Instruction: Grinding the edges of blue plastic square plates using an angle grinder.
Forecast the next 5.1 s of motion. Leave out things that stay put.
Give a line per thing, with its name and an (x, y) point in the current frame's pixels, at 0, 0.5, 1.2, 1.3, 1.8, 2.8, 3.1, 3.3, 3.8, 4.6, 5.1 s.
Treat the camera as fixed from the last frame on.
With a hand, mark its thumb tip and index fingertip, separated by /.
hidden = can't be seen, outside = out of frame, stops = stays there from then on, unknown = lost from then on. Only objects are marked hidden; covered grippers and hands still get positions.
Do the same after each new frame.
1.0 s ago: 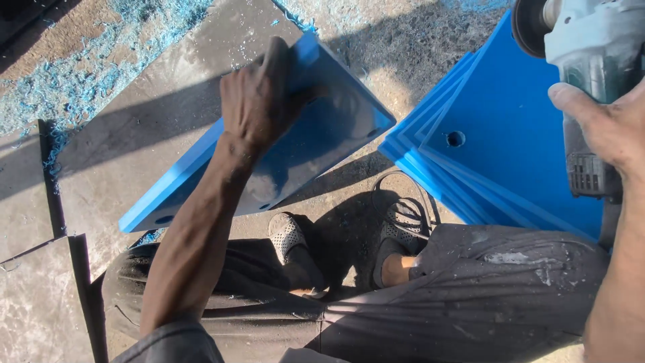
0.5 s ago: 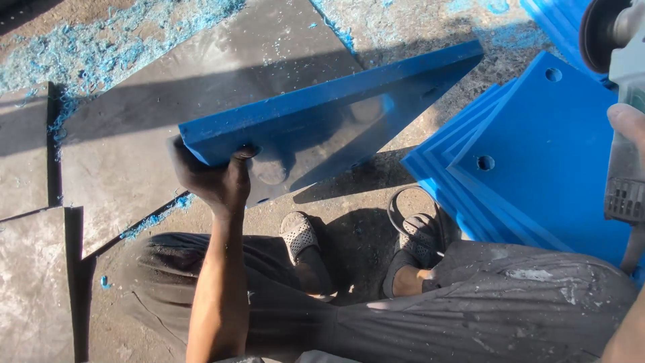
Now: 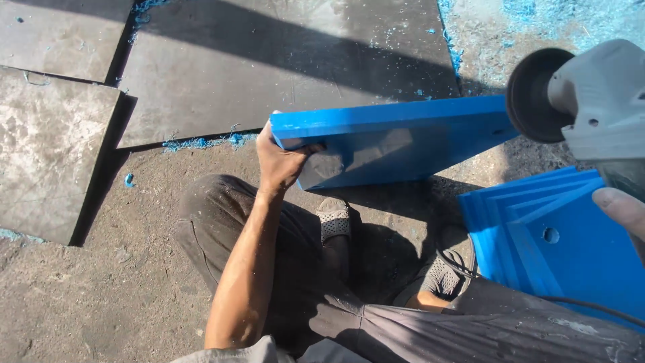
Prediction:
blue plastic square plate: (393, 143) (360, 168) (361, 179) (363, 171) (410, 138) (399, 142) (403, 138) (390, 157) (412, 135) (379, 115) (625, 234)
gray angle grinder: (605, 131) (363, 123) (376, 139) (412, 136) outside (636, 130) outside (460, 116) outside outside outside
left hand: (321, 144)/(300, 126) (329, 147)/(309, 121) (327, 148)/(308, 127) (329, 150)/(310, 132) (324, 148)/(302, 132) (333, 147)/(310, 127) (329, 146)/(306, 127) (327, 145)/(310, 130) (328, 143)/(307, 126) (279, 121)/(242, 109) (577, 177)/(599, 118)
right hand: (573, 182)/(574, 158) (372, 178)/(385, 77) (385, 199)/(403, 98) (421, 193)/(444, 100) (640, 178)/outside (586, 180)/(620, 118) (601, 182)/(631, 127) (454, 166)/(497, 83) (634, 156)/outside outside outside

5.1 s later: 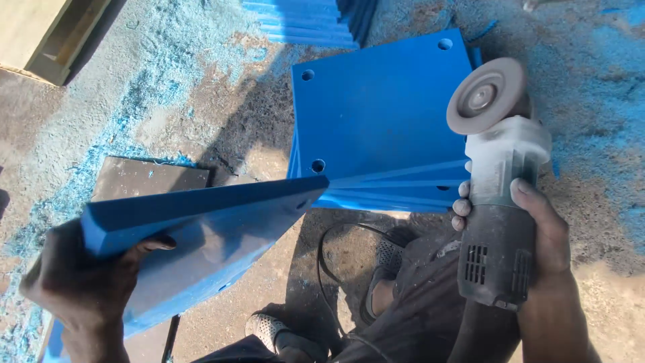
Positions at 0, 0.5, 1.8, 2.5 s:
blue plastic square plate: (197, 247) (340, 76) (399, 83) (399, 83)
gray angle grinder: (501, 187) (590, 183) (525, 137) hidden
left hand: (159, 242)/(99, 226) (392, 21)/outside (437, 232)/(446, 187) (283, 178)/(291, 155)
right hand: (515, 188)/(474, 169) (631, 189)/(563, 168) (539, 139)/(499, 123) outside/(610, 108)

